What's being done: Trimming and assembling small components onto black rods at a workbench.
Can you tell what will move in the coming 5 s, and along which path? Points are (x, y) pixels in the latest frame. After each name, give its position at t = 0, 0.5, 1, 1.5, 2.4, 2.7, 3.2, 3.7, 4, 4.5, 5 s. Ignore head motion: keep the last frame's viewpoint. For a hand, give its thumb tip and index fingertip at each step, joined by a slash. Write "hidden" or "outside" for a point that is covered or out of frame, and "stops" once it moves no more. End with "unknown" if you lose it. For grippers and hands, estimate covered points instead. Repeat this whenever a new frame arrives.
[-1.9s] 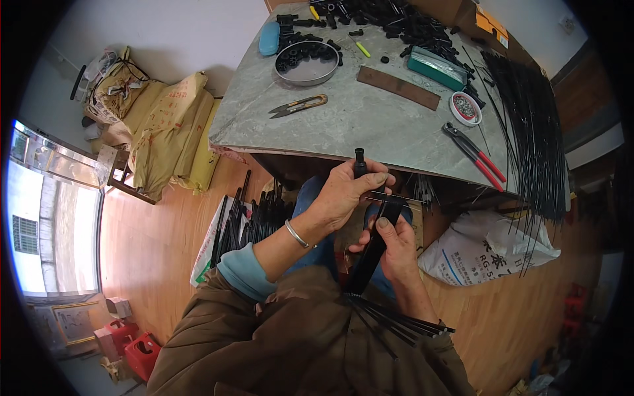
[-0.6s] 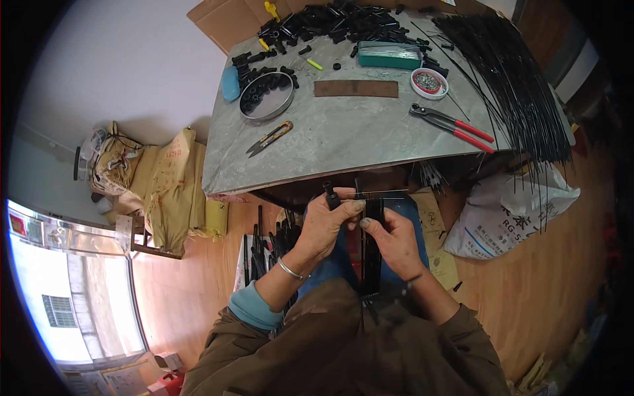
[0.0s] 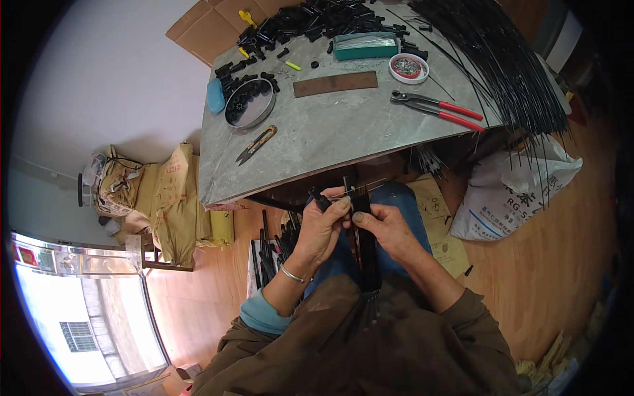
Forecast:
bundle of black umbrella ribs: (365, 238) (364, 241) (366, 242) (359, 248) stops
black plastic umbrella runner: (320, 200) (319, 205) (325, 206) (342, 162) (342, 165) (342, 165) (346, 162) (343, 160) (344, 163) stops
left hand: (347, 201)/(347, 190) (344, 207)/(348, 196) (347, 200)/(353, 197) (355, 157)/(365, 184) (349, 173)/(359, 162) (344, 169)/(359, 160) (344, 163)/(361, 159) (342, 163)/(356, 156) (346, 168)/(356, 160) (345, 170)/(354, 168) (347, 168)/(357, 169)
right hand: (354, 217)/(349, 223) (356, 219)/(355, 231) (351, 217)/(358, 200) (347, 216)/(352, 206) stops

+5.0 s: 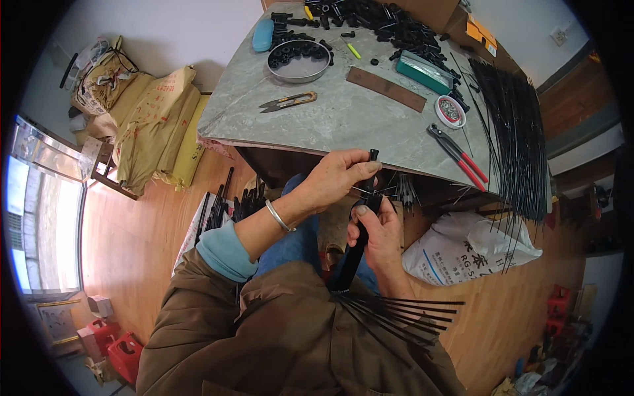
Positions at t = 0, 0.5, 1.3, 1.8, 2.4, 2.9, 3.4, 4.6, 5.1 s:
bundle of black umbrella ribs: (357, 245) (357, 245) (361, 242) (364, 246) (371, 237) (351, 219) (357, 225) stops
black plastic umbrella runner: (372, 165) (371, 167) (371, 176) (378, 184) (395, 173) (381, 158) (381, 169) (375, 167) (375, 162)
left hand: (378, 167)/(380, 172) (378, 169)/(380, 169) (368, 206)/(370, 185) (370, 214)/(376, 196) (368, 224)/(376, 175) (375, 184)/(374, 169) (375, 196)/(374, 177) (373, 197)/(368, 179) (368, 192)/(366, 175)
right hand: (361, 206)/(363, 204) (365, 206)/(364, 197) (361, 215)/(360, 214) (370, 223)/(356, 221) (383, 202)/(376, 197) (365, 188)/(374, 173) (367, 202)/(372, 206) (367, 202)/(362, 208) (363, 201)/(359, 205)

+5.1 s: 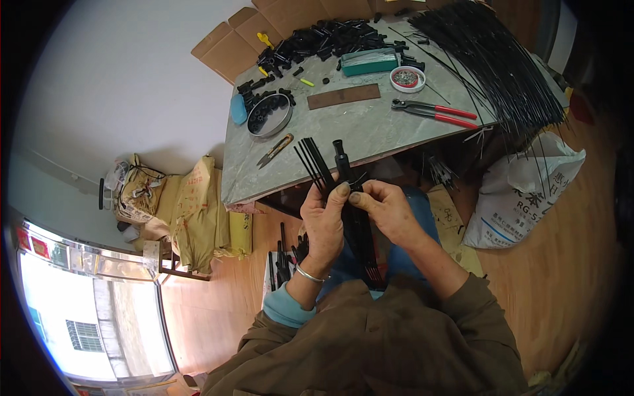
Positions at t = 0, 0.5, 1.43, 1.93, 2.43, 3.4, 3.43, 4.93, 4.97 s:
black plastic umbrella runner: (343, 162) (347, 163) (355, 169) (348, 172) (348, 170) (348, 166) (346, 166) (341, 162) (340, 162)
left hand: (345, 189)/(340, 176) (347, 188)/(343, 176) (352, 195)/(350, 180) (352, 193)/(354, 181) (346, 192)/(347, 181) (339, 179)/(362, 181) (339, 178)/(361, 181) (344, 175)/(356, 178) (345, 174)/(357, 178)
right hand: (351, 198)/(353, 203) (357, 199)/(356, 200) (359, 202)/(362, 209) (355, 203)/(360, 210) (352, 204)/(364, 211) (350, 196)/(352, 179) (347, 196)/(350, 180) (367, 191)/(365, 195) (366, 192)/(364, 195)

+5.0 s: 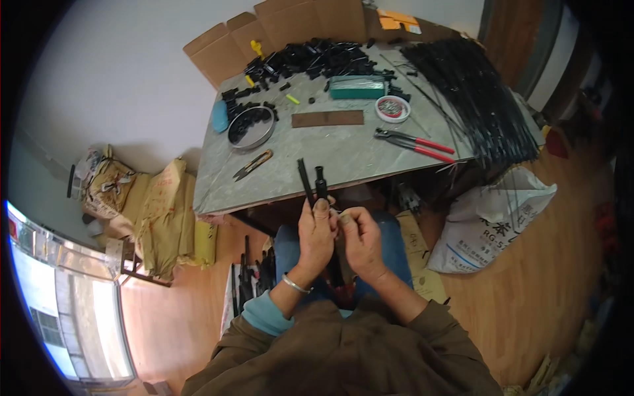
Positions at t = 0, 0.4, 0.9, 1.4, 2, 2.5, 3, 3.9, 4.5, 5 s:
bundle of black umbrella ribs: (330, 238) (326, 236) (318, 232) (323, 232) (331, 234) (327, 235) (324, 234) stops
black plastic umbrella runner: (321, 185) (324, 187) (315, 182) (325, 181) (338, 183) (335, 184) (329, 183) (328, 188) (336, 187) (330, 185)
red-handled pincers: (414, 144) (410, 142) (415, 149) (376, 218) (386, 253) (378, 247) (376, 237) (378, 251) (379, 255) (362, 262)
left hand: (325, 197)/(336, 201) (322, 203)/(339, 210) (315, 195)/(328, 209) (325, 194)/(336, 206) (339, 200)/(342, 205) (329, 202)/(342, 211) (324, 199)/(338, 209) (323, 206)/(339, 213) (324, 201)/(345, 217) (317, 198)/(344, 214)
right hand: (344, 217)/(341, 219) (417, 148)/(423, 143) (418, 169)/(427, 174) (403, 231)/(401, 214) (396, 283)/(392, 276) (385, 271)/(384, 263) (386, 261)/(382, 249) (385, 288)/(378, 271) (386, 264)/(373, 267) (363, 268)/(358, 288)

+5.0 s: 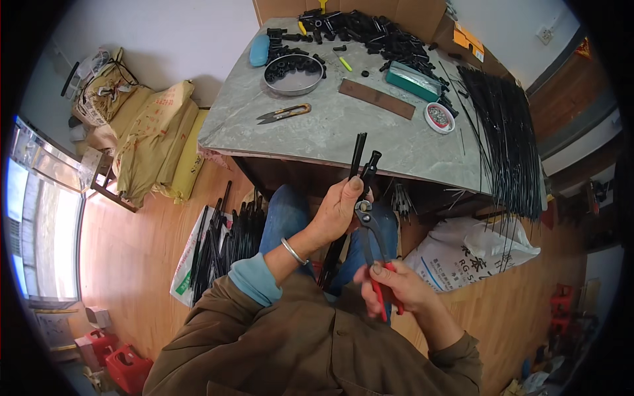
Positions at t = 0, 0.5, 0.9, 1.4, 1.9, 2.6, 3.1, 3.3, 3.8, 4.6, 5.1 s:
black plastic umbrella runner: (371, 168) (377, 172) (373, 170) (355, 162) (361, 167) (357, 167) (356, 165) (354, 163) (362, 164) stops
red-handled pincers: (376, 257) (401, 251) (400, 235) (397, 227) (406, 207) (400, 217) (399, 216) (396, 221) (384, 246) (391, 230) (391, 230)
left hand: (357, 177)/(369, 202) (365, 181)/(370, 204) (370, 184)/(365, 196) (346, 168)/(359, 194) (353, 171)/(360, 203) (360, 181)/(355, 202) (359, 180)/(354, 197) (363, 178)/(353, 194) (364, 176)/(362, 192) (360, 174)/(364, 194) (359, 179)/(362, 197)
right hand: (374, 264)/(359, 281) (400, 262)/(390, 273) (404, 253)/(411, 247) (398, 246)/(408, 235) (429, 217)/(433, 209) (419, 233)/(429, 219) (413, 238)/(423, 219) (408, 246)/(417, 231) (378, 275)/(386, 260) (389, 253)/(390, 240) (397, 248)/(399, 225)

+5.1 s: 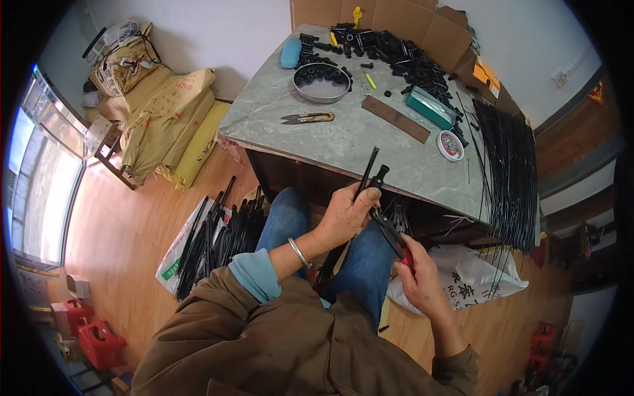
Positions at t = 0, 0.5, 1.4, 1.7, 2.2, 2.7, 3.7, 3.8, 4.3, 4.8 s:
bundle of black umbrella ribs: (349, 220) (348, 223) (353, 218) (355, 217) (342, 204) (343, 198) (355, 210) (355, 212) (352, 214) (360, 220)
black plastic umbrella runner: (378, 179) (379, 181) (388, 182) (389, 181) (361, 160) (361, 162) (383, 169) (383, 172) (378, 173) (384, 181)
red-handled pincers: (395, 243) (399, 241) (388, 255) (384, 251) (442, 169) (445, 135) (462, 133) (464, 133) (462, 151) (416, 190)
left hand: (376, 189)/(374, 207) (375, 188)/(375, 208) (378, 184)/(381, 215) (380, 182)/(382, 212) (359, 162)/(365, 185) (357, 162)/(365, 186) (379, 173)/(383, 196) (380, 176)/(383, 198) (375, 178)/(379, 198) (382, 190)/(387, 197)
right hand: (399, 260)/(404, 238) (406, 255)/(405, 244) (385, 261)/(370, 274) (376, 256)/(373, 277) (446, 178)/(450, 172) (448, 142)/(455, 144) (459, 137)/(462, 141) (459, 137)/(462, 140) (449, 147)/(445, 152) (401, 183)/(389, 192)

